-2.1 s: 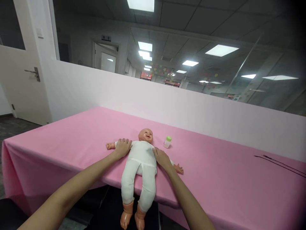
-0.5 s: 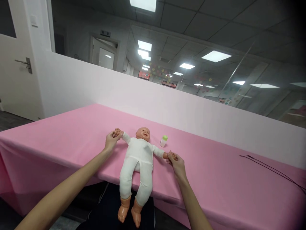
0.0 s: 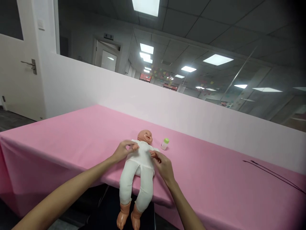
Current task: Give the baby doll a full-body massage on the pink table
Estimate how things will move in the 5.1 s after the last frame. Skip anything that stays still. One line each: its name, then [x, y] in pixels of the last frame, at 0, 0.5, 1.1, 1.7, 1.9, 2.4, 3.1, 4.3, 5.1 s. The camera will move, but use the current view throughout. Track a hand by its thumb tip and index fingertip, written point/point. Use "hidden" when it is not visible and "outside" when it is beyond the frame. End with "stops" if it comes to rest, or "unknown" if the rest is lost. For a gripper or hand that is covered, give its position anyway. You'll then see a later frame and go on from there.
left hand: [135, 146]/[136, 146] [128, 140]/[125, 138] [128, 143]/[130, 141] [128, 144]/[130, 142] [130, 148]/[136, 145] [125, 138]/[123, 141] [129, 144]/[133, 140] unknown
right hand: [154, 156]/[152, 152] [161, 154]/[163, 155] [156, 155]/[157, 153] [156, 157]/[157, 153] [156, 161]/[153, 154] [163, 153]/[164, 154] [155, 158]/[153, 152] [156, 158]/[156, 153] [155, 158]/[156, 154]

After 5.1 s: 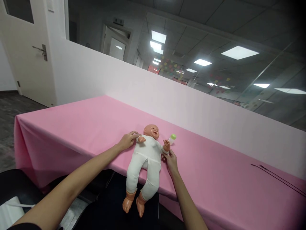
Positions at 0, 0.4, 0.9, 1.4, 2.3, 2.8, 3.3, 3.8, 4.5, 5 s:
left hand: [134, 140]/[142, 137] [133, 131]/[134, 133] [136, 140]/[143, 138] [133, 132]/[133, 131] unknown
right hand: [162, 152]/[163, 148] [165, 151]/[167, 149] [162, 153]/[161, 148] [169, 149]/[170, 150] [176, 149]/[175, 151] [160, 152]/[160, 147] [180, 150]/[180, 147] [165, 151]/[168, 146] [174, 150]/[178, 148] [172, 152]/[179, 150]

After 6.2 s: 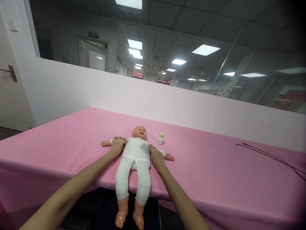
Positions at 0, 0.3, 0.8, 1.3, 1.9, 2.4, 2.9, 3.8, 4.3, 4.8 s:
left hand: [125, 143]/[128, 144] [125, 140]/[130, 139] [157, 129]/[160, 133] [156, 131]/[158, 129] [126, 144]/[142, 139] [130, 137]/[130, 134] [130, 143]/[128, 138] [116, 135]/[112, 135] [122, 147]/[124, 145] [132, 131]/[126, 133]
right hand: [151, 151]/[146, 146] [153, 150]/[149, 149] [163, 138]/[162, 131] [153, 136]/[155, 129] [128, 162]/[138, 141] [145, 144]/[147, 141] [147, 147]/[150, 143] [161, 146]/[162, 150] [155, 156]/[152, 152] [148, 137]/[150, 139]

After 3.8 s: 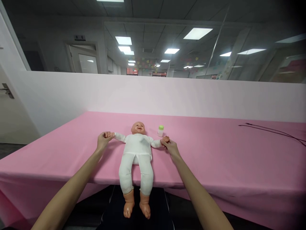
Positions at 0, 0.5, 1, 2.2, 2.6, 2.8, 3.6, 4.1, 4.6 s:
left hand: [115, 135]/[111, 135] [122, 145]/[123, 143] [130, 128]/[125, 131] [129, 128]/[125, 131] [117, 157]/[121, 154] [124, 136]/[125, 137] [120, 148]/[122, 145] [128, 128]/[126, 131] [122, 137]/[123, 136]
right hand: [160, 139]/[162, 142] [155, 149]/[152, 145] [148, 132]/[150, 133] [148, 131]/[149, 134] [158, 159]/[154, 155] [152, 138]/[152, 138] [157, 150]/[153, 148] [149, 132]/[152, 134] [154, 139]/[154, 139]

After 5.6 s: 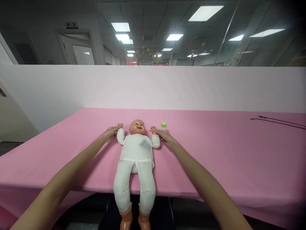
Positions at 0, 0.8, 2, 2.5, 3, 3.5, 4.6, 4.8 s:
left hand: [123, 127]/[122, 131] [106, 136]/[102, 132] [161, 116]/[168, 122] unknown
right hand: [152, 130]/[154, 134] [170, 137]/[175, 143] [158, 128]/[160, 122] unknown

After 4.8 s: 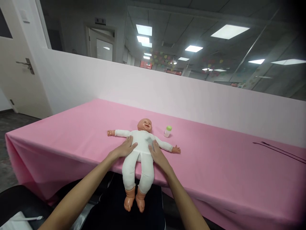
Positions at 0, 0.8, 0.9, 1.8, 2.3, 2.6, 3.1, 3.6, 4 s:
left hand: [138, 143]/[134, 136] [141, 148]/[137, 139] [146, 150]/[143, 141] [146, 141]/[144, 135] [132, 193]/[138, 187] [131, 207]/[134, 197] [123, 167]/[121, 162] [137, 151]/[136, 146] [124, 193]/[123, 185]
right hand: [148, 144]/[153, 140] [145, 149]/[149, 142] [141, 151]/[143, 140] [142, 145]/[144, 137] [171, 144]/[175, 146] [173, 146]/[175, 152] [172, 136]/[171, 138] [157, 133]/[158, 137] [172, 138]/[174, 145]

